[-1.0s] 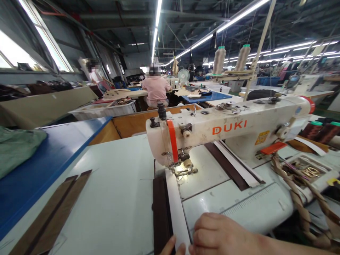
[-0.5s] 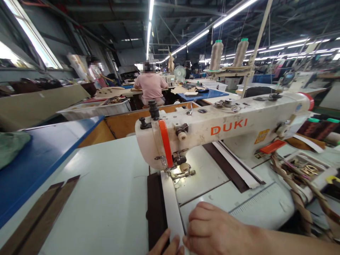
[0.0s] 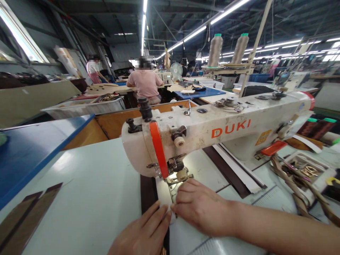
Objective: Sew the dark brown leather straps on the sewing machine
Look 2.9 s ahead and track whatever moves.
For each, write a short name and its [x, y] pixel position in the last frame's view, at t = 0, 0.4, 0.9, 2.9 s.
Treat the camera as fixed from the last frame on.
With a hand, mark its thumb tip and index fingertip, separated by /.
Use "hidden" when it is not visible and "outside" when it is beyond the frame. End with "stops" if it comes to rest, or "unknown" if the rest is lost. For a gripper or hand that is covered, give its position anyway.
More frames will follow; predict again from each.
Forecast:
brown and white zipper strap panel: [156, 195] [153, 183] [144, 192] outside
right hand: [175, 216]/[178, 216] [171, 199]/[171, 197] [177, 198]/[172, 199] outside

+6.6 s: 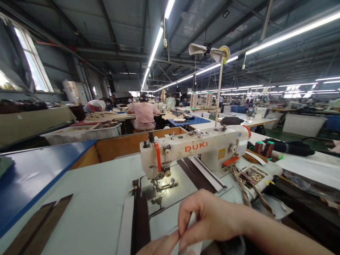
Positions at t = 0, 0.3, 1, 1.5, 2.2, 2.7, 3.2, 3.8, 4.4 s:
brown and white zipper strap panel: [134, 225] [129, 219] [131, 225] [143, 222] [151, 203] [151, 201] [151, 202] [151, 208] [150, 221]
white-backed leather strip: [187, 237] [141, 248] [142, 240] [150, 242] [152, 228] [152, 226] [152, 226] [154, 232] [154, 241]
right hand: outside/[183, 238] [155, 216]/[155, 204] outside outside/[151, 244] [151, 250]/[151, 243] [152, 248]/[148, 240] [151, 247]/[149, 240] [149, 252]/[150, 241] [161, 240]/[161, 235]

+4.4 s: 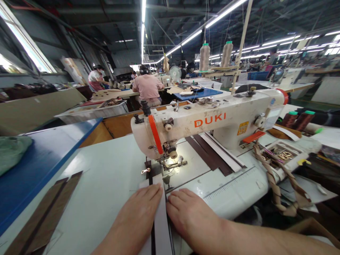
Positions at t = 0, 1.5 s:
brown and white zipper strap panel: [150, 212] [149, 192]
white-backed leather strip: [161, 220] [162, 200]
left hand: [148, 204]/[163, 191] [154, 198]/[164, 185]
right hand: [169, 219]/[169, 214] [164, 208]/[170, 211]

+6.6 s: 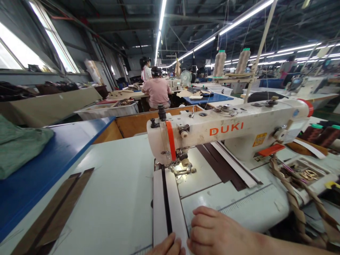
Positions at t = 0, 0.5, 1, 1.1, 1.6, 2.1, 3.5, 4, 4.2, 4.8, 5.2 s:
brown and white zipper strap panel: [165, 209] [165, 198] [164, 177] [164, 174] [162, 168] [139, 195] [143, 162] stops
white-backed leather strip: [175, 209] [174, 199] [172, 181] [171, 177] [170, 172] [148, 194] [144, 165] stops
brown and white zipper strap panel: [56, 211] [56, 211] [56, 211] [56, 211] [56, 211] [56, 211] outside hidden hidden hidden hidden
right hand: [193, 251]/[193, 249] [188, 237]/[194, 238] [181, 197]/[184, 199] [180, 192]/[182, 194] [180, 183]/[182, 187] [181, 190]/[178, 192] [184, 191]/[182, 196] [140, 240]/[140, 219] [141, 243]/[148, 228] [162, 254]/[173, 254] [164, 254]/[172, 254]

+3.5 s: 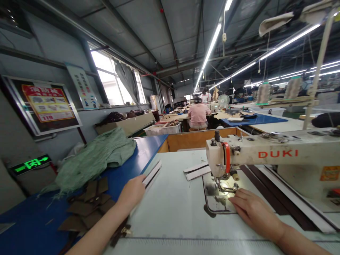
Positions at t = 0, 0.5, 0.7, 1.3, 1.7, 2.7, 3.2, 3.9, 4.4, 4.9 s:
brown and white zipper strap panel: [142, 186] [206, 203] [223, 215] [223, 223] [225, 220] [226, 210] [223, 209] [221, 205] [220, 194] [224, 188]
right hand: [234, 201]/[231, 207] [212, 210]/[203, 205] [211, 215]/[208, 215] [219, 241]/[229, 243] [221, 243]/[229, 244] [222, 221]/[233, 238] [223, 219]/[225, 219] [223, 240]/[222, 220] [223, 219]/[221, 205] [224, 210]/[222, 199]

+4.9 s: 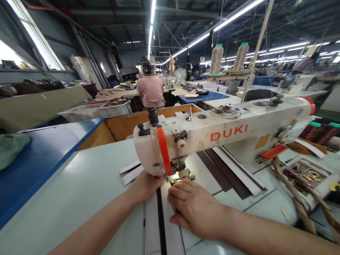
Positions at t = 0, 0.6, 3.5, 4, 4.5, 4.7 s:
brown and white zipper strap panel: [160, 216] [161, 222] [166, 230] [161, 235] [153, 251] [153, 248]
right hand: [170, 224]/[170, 205] [169, 218]/[170, 202] outside outside outside outside

